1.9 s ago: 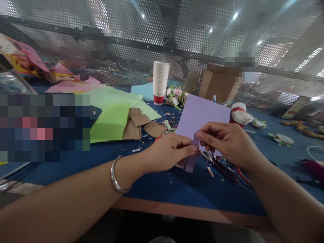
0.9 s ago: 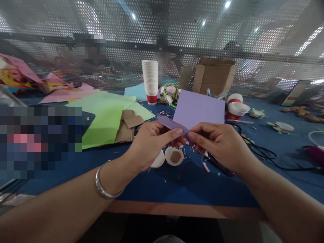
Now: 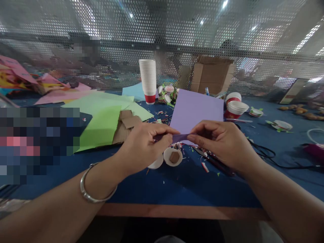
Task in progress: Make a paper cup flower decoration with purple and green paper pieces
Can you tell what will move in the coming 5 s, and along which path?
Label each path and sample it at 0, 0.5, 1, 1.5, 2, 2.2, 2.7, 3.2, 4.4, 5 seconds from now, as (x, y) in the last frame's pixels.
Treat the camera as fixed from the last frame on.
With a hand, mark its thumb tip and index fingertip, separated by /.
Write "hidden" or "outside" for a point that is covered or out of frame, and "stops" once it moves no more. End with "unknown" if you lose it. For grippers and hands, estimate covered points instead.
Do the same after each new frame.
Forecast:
folded purple paper strip: (179, 138) (182, 138) (184, 138) (184, 138) (184, 139) (177, 135) (171, 133) (174, 134) (179, 131) (177, 132)
small dark thread snips: (216, 162) (216, 162) (216, 162) (216, 162) (216, 162) (216, 162) (216, 162) (198, 145) (191, 134) (189, 130)
left hand: (173, 136)/(180, 136) (185, 141)/(179, 153) (185, 137)/(179, 151) (186, 138)/(183, 148) (184, 142)/(182, 148) (181, 134)/(179, 140) (178, 128)/(175, 131) (181, 129)/(177, 133) (185, 128)/(182, 130) (185, 127)/(184, 129)
right hand: (186, 137)/(189, 140) (185, 139)/(187, 140) (186, 138)/(189, 140) (184, 140)/(188, 140) (187, 139)/(190, 141) (197, 148)/(202, 153) (209, 157)/(212, 160) (202, 148)/(202, 150) (191, 124)/(186, 144) (191, 123)/(192, 142)

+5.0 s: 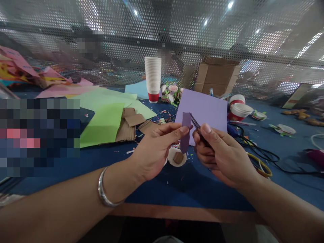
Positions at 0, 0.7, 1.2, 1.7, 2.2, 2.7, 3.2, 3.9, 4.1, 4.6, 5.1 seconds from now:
folded purple paper strip: (186, 132) (190, 138) (190, 139) (178, 132) (185, 133) (184, 134) (180, 130) (183, 135) (183, 135) (185, 133) (182, 133)
left hand: (194, 128)/(193, 129) (196, 134)/(196, 137) (195, 134)/(194, 137) (186, 130)/(182, 134) (187, 134)/(185, 138) (183, 135)/(181, 142) (186, 131)/(183, 135) (190, 134)/(189, 138) (190, 134)/(189, 138) (188, 134)/(187, 137) (182, 134)/(183, 138)
right hand: (201, 123)/(199, 143) (203, 123)/(199, 145) (203, 125)/(202, 148) (202, 124)/(203, 145) (198, 128)/(203, 149) (198, 134)/(206, 152) (200, 129)/(206, 149) (200, 130)/(207, 148) (199, 131)/(209, 149) (200, 130)/(207, 148) (195, 137)/(208, 152)

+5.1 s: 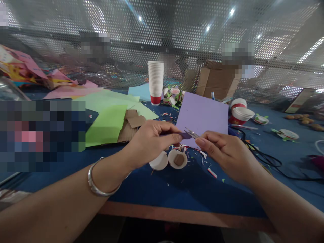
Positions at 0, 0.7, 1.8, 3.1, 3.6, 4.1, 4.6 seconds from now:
folded purple paper strip: (183, 136) (183, 137) (187, 145) (184, 152) (182, 129) (185, 129) (185, 129)
small dark thread snips: (195, 136) (195, 138) (207, 131) (205, 131) (205, 124) (192, 138) (192, 138)
left hand: (184, 137)/(184, 141) (180, 137)/(182, 141) (196, 145)/(194, 152) (196, 145)/(189, 154) (186, 132)/(181, 133) (186, 133)/(184, 136) (188, 134)/(185, 136)
right hand: (196, 139)/(209, 155) (195, 143)/(208, 157) (192, 141)/(199, 145) (191, 139)/(196, 143) (205, 128)/(201, 139) (191, 140)/(194, 154) (192, 138)/(198, 156)

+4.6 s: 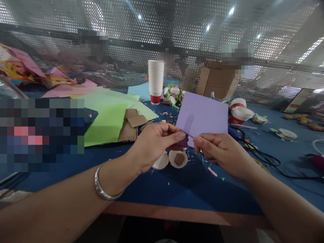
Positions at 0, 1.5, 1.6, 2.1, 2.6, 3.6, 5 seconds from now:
folded purple paper strip: (186, 128) (185, 135) (185, 135) (184, 136) (185, 136) (191, 166) (191, 172)
small dark thread snips: (192, 137) (191, 142) (192, 142) (191, 142) (190, 142) (207, 157) (219, 171)
left hand: (188, 134)/(186, 135) (188, 144)/(193, 127) (188, 144)/(193, 126) (190, 144)/(193, 127) (189, 142)/(191, 125) (197, 168)/(198, 161) (195, 170)/(196, 168)
right hand: (193, 138)/(199, 155) (190, 145)/(202, 159) (190, 146)/(203, 159) (191, 145)/(205, 159) (191, 143)/(205, 159) (205, 158)/(218, 167) (224, 171)/(225, 168)

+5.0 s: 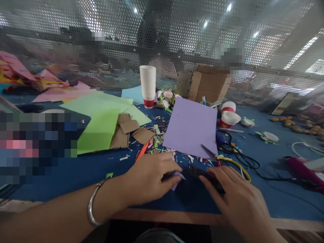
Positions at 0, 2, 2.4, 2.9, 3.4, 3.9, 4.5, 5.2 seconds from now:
folded purple paper strip: (179, 176) (177, 173) (177, 173) (178, 171) (180, 158) (181, 157) (180, 168) (178, 179)
large purple paper sheet: (192, 128) hidden (114, 116) stops
right hand: (206, 177)/(208, 173) (234, 173)/(231, 169) (230, 180)/(226, 177) (216, 182)/(213, 180) (195, 167)/(192, 165) (185, 157)/(180, 153) (190, 173)/(185, 181) (194, 182)/(183, 183)

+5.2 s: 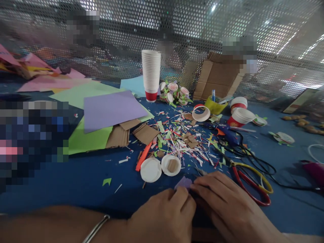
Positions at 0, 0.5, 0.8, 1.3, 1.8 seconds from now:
orange marker pen: (143, 156) (143, 156) (143, 156) (146, 150) (253, 214)
left hand: (190, 217)/(190, 208) (192, 224)/(190, 206) (197, 232)/(190, 210) stops
right hand: (208, 194)/(193, 193) (220, 188)/(209, 180) (168, 156)/(162, 158) (152, 147)/(150, 146) (222, 194)/(223, 195)

